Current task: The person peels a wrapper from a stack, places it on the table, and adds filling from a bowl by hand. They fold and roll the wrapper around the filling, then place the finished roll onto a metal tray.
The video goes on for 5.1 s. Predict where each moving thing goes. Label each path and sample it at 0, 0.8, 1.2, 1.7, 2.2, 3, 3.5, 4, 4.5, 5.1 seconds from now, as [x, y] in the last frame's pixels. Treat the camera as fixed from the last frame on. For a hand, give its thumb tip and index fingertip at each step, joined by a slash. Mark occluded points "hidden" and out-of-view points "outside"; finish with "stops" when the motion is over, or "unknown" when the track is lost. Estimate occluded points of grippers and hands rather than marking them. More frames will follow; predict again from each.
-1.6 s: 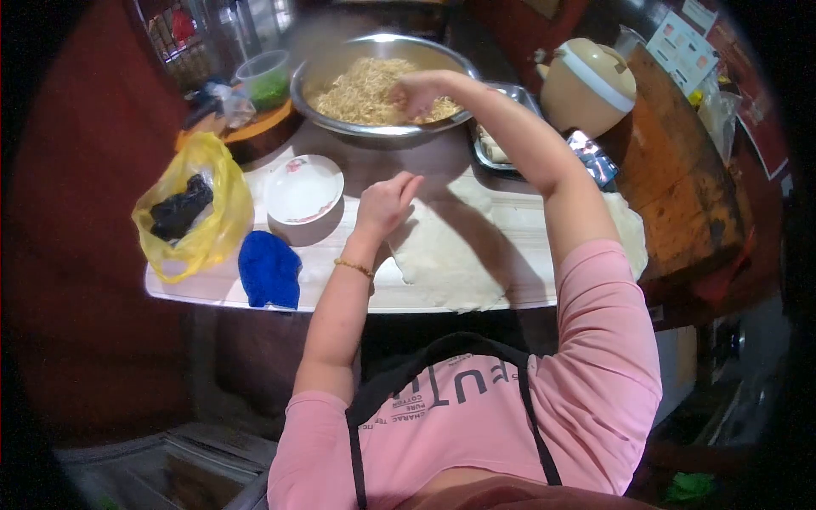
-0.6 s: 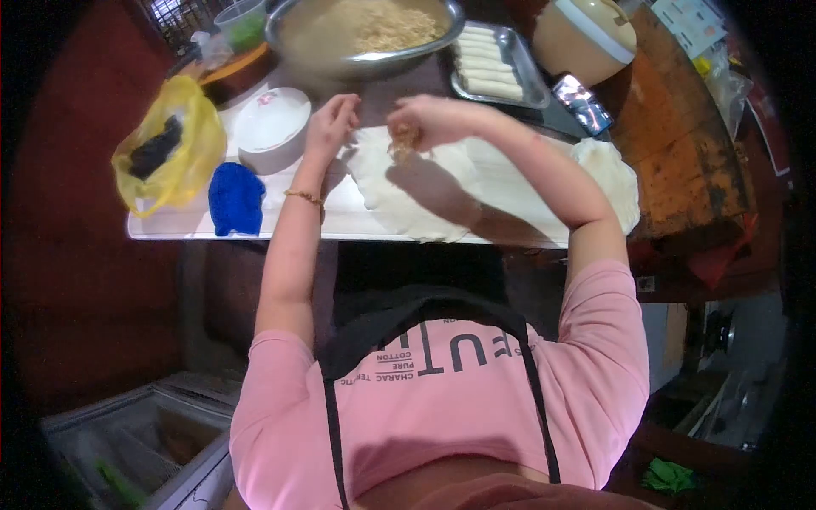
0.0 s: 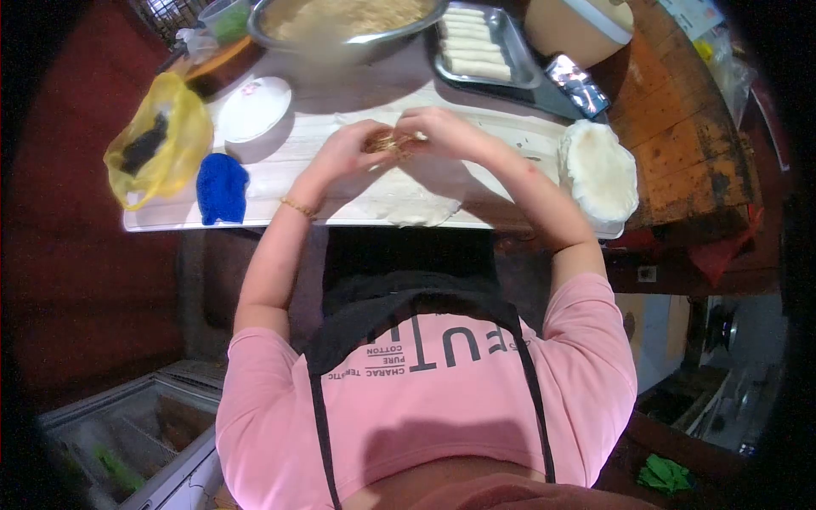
left hand: [388, 160]/[390, 122] [387, 155]/[387, 128] [388, 163]/[386, 111] [400, 170]/[392, 114] [400, 161]/[397, 116] [406, 162]/[405, 122] [398, 165]/[394, 118] [369, 153]/[366, 120] [333, 162]/[328, 141] [332, 164]/[329, 147]
right hand: [410, 146]/[395, 130] [411, 143]/[400, 129] [406, 143]/[390, 129] [409, 156]/[399, 127] [419, 149]/[408, 123] [417, 175]/[407, 116] [420, 158]/[407, 118] [412, 105]/[403, 83] [351, 37]/[346, 33] [352, 17]/[349, 15]

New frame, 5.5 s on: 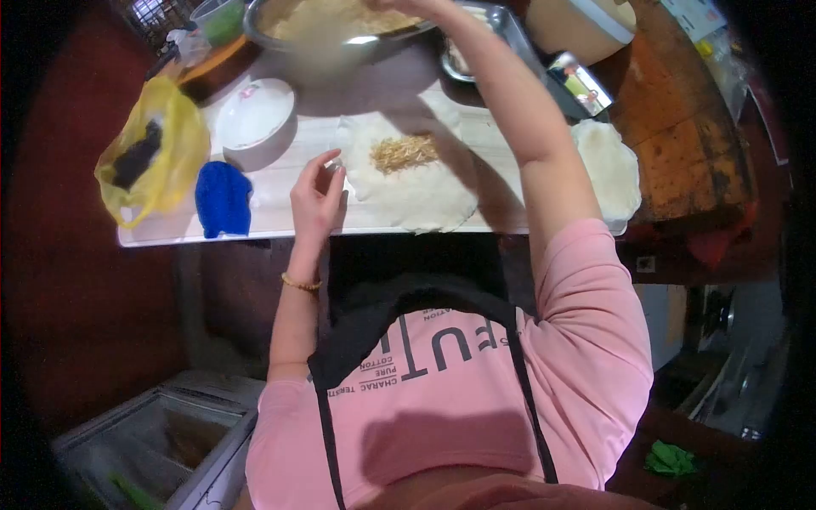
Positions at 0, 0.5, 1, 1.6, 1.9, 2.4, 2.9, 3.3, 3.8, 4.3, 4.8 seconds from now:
handful of shredded filling: [404, 153] [404, 153] [402, 151] [409, 148] [406, 151] [413, 146] [422, 145] [425, 143] [408, 150] stops
small pinch of shredded filling: [380, 6] [399, 143] hidden hidden hidden hidden hidden hidden hidden hidden hidden
left hand: [341, 167]/[337, 151] [383, 139]/[378, 118] [391, 147]/[387, 138] [406, 146]/[400, 134] [411, 157]/[406, 132] [408, 157]/[403, 126] [421, 152]/[416, 122] [427, 154]/[425, 130] [406, 164]/[398, 133] [373, 145]/[367, 120] [342, 134]/[331, 135]
right hand: [373, 6]/[365, 0] [405, 137]/[392, 127] [419, 144]/[415, 137] [425, 151]/[418, 134] [423, 157]/[410, 138] [426, 151]/[416, 125] [437, 151]/[430, 121] [440, 145]/[432, 130] [422, 159]/[410, 133] [449, 114]/[450, 99] [441, 114]/[451, 111]

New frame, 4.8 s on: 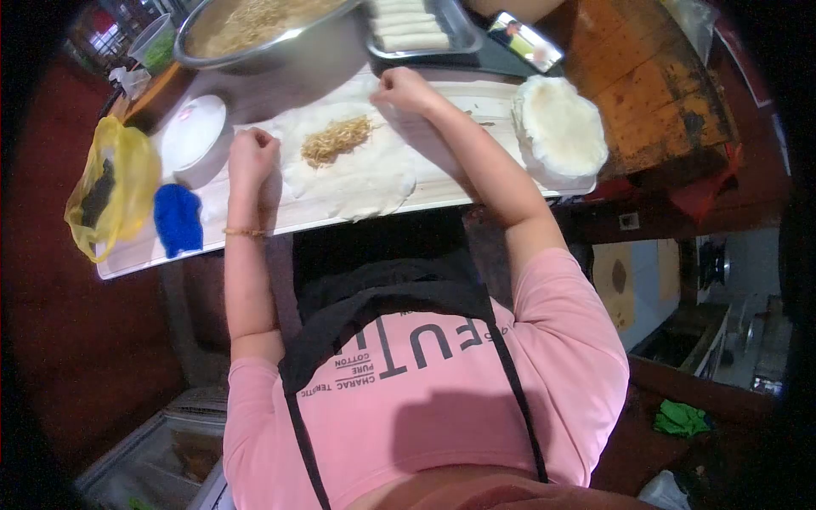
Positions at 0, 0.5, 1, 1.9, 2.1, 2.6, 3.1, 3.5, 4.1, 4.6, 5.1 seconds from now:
thin white spring roll wrapper: [347, 152] [347, 152] [344, 151] [339, 150] [339, 149] [336, 138] [322, 127] [324, 131] [317, 131] [327, 120] [322, 119]
left hand: [275, 135]/[267, 138] [261, 125]/[263, 125] [298, 153]/[305, 143] [320, 156]/[311, 145] [315, 162]/[315, 152] [321, 175]/[320, 155] [322, 154]/[313, 150] [318, 124]/[305, 109] [316, 128]/[303, 115] [338, 153]/[330, 119] [318, 122]/[316, 129]
right hand: [371, 97]/[383, 91] [376, 80]/[378, 92] [366, 119]/[359, 120] [366, 145]/[353, 125] [369, 145]/[369, 134] [362, 146]/[345, 132] [349, 126]/[340, 119] [336, 117]/[334, 107] [337, 136]/[336, 114] [351, 156]/[349, 138] [335, 119]/[335, 112]

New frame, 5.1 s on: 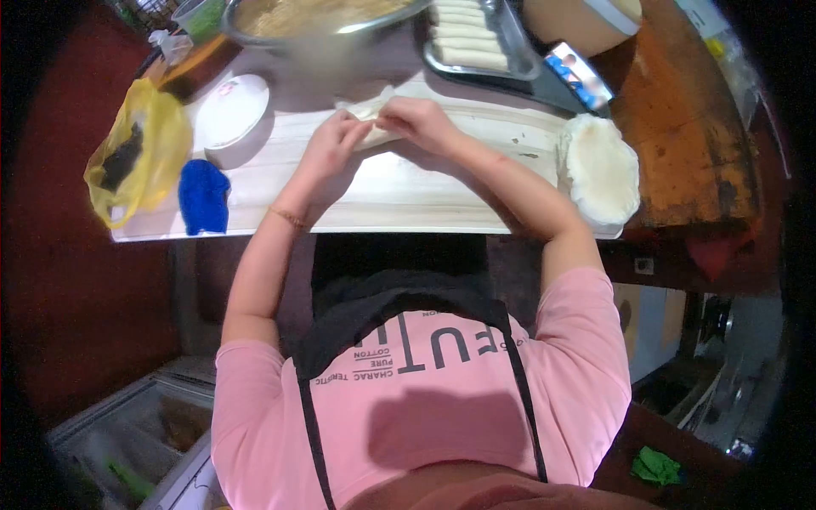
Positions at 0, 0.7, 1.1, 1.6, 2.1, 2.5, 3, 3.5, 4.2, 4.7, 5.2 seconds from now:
thin white spring roll wrapper: [374, 126] [380, 125] [378, 119] [376, 119] [377, 118] [376, 118] [374, 113] [371, 107] [356, 99] [356, 95] [298, 101]
left hand: [366, 126]/[362, 132] [375, 131]/[375, 117] [380, 155]/[379, 123] [378, 151]/[379, 120] [366, 130]/[365, 121] [366, 124]/[357, 112] [365, 117]/[359, 108] [362, 121]/[352, 100] [357, 110]/[339, 90] [291, 168]/[268, 140] [288, 170]/[270, 143]
right hand: [384, 126]/[386, 119] [378, 119]/[380, 113] [381, 117]/[383, 106] [392, 143]/[386, 126] [389, 125]/[386, 111] [388, 120]/[387, 106] [385, 109]/[384, 100] [392, 113]/[388, 105] [367, 114]/[363, 85] [358, 101]/[372, 88] [294, 111]/[313, 92]

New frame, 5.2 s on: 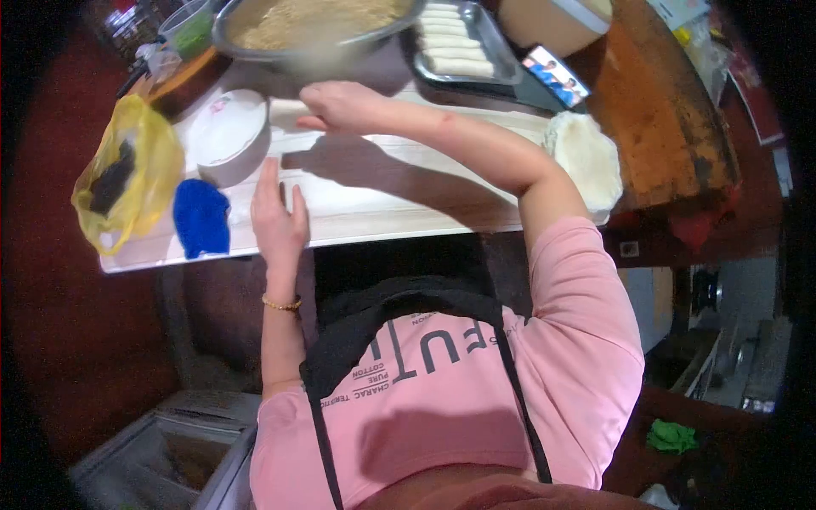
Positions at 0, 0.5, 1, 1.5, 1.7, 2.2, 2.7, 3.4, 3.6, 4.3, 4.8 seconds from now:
thin white spring roll wrapper: [300, 113] [210, 109] [213, 124] [224, 111] [297, 104] [379, 163] [389, 184] [384, 163] [384, 163] [384, 165] [403, 193]
left hand: [294, 183]/[274, 157] [289, 186]/[270, 161] [289, 187]/[274, 163] [294, 186]/[281, 162] [297, 186]/[290, 162] [377, 173]/[376, 146] [380, 191]/[382, 173] [372, 157]/[367, 136] [373, 157]/[368, 135] [374, 146]/[368, 142] [393, 175]/[386, 173]
right hand: [297, 123]/[314, 105] [208, 115]/[226, 99] [211, 129]/[224, 113] [234, 121]/[249, 101] [308, 114]/[317, 97] [380, 183]/[385, 165] [402, 214]/[396, 173] [386, 181]/[386, 135] [386, 184]/[386, 135] [398, 164]/[394, 152] [417, 193]/[413, 183]

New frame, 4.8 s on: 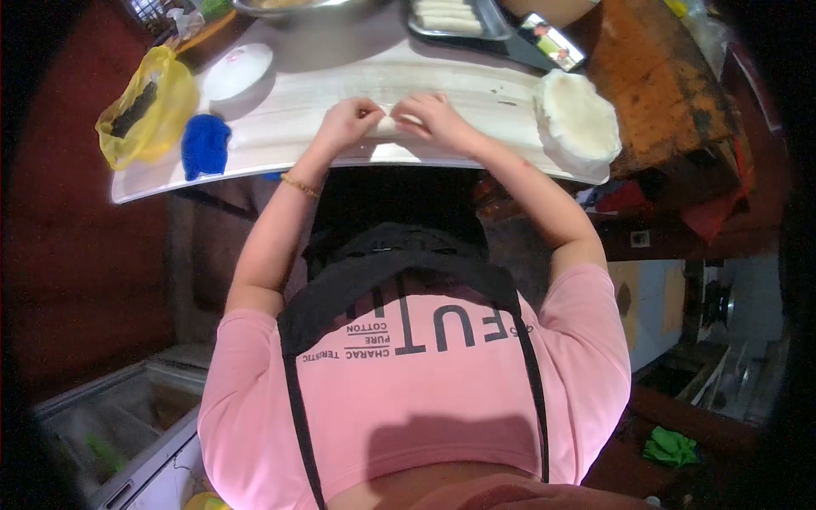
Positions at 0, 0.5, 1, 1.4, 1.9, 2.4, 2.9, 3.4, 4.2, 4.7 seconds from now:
thin white spring roll wrapper: [386, 124] [389, 110] [370, 93] [397, 64] outside [444, 8] [444, 8] [444, 8] hidden hidden
blue cloth: [205, 145] [205, 145] [205, 145] [205, 145] [205, 145] [205, 145] [205, 145] [234, 132] [290, 110] [217, 129]
left hand: [379, 110]/[374, 111] [371, 112]/[373, 93] [363, 84]/[360, 53] [349, 40]/[343, 20] [346, 44]/[343, 26] [346, 46]/[343, 29] [274, 68]/[268, 56] [275, 124]/[266, 106] [306, 102]/[299, 81] [228, 101]/[212, 93]
right hand: [399, 123]/[396, 114] [400, 87]/[402, 87] [389, 106]/[384, 91] [409, 72]/[403, 61] outside [438, 1]/outside [478, 39]/[478, 25] [559, 91]/[558, 81] [556, 125]/[568, 115] [575, 117]/[578, 121]

